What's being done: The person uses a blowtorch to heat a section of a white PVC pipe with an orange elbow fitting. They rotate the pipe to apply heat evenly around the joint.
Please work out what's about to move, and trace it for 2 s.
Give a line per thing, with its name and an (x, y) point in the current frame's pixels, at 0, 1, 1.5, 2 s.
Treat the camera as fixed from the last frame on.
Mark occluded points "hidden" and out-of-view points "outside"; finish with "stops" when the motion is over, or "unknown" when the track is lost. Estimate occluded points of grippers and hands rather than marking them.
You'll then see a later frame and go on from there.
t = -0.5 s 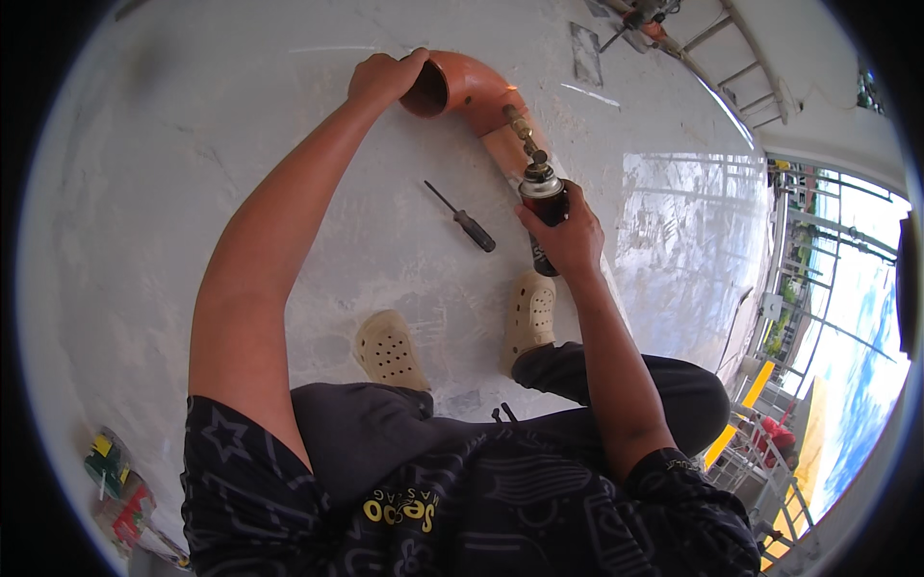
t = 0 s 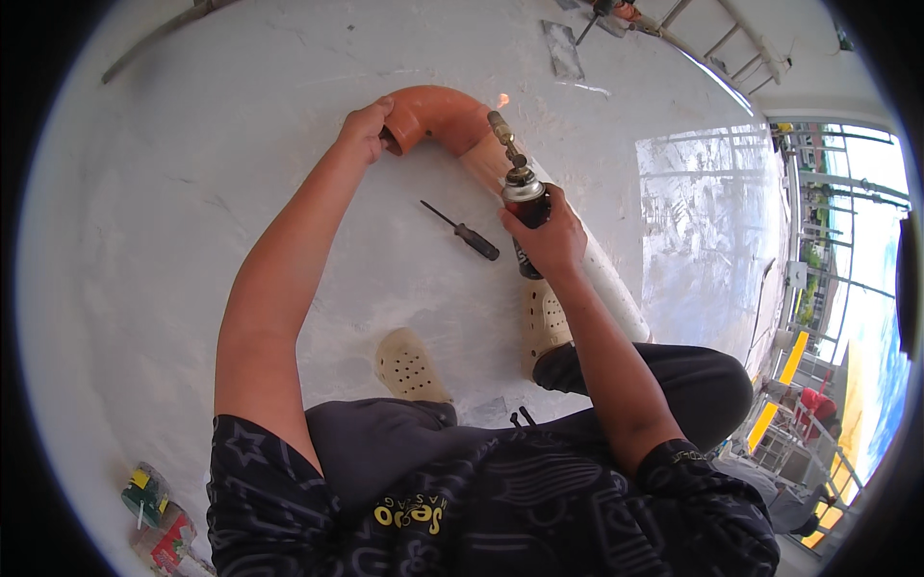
blowtorch on black gas canister: (524, 195) hidden outside (747, 84)
white PVC pipe with orange elbow: (488, 162) (517, 176) (517, 176) (717, 118)

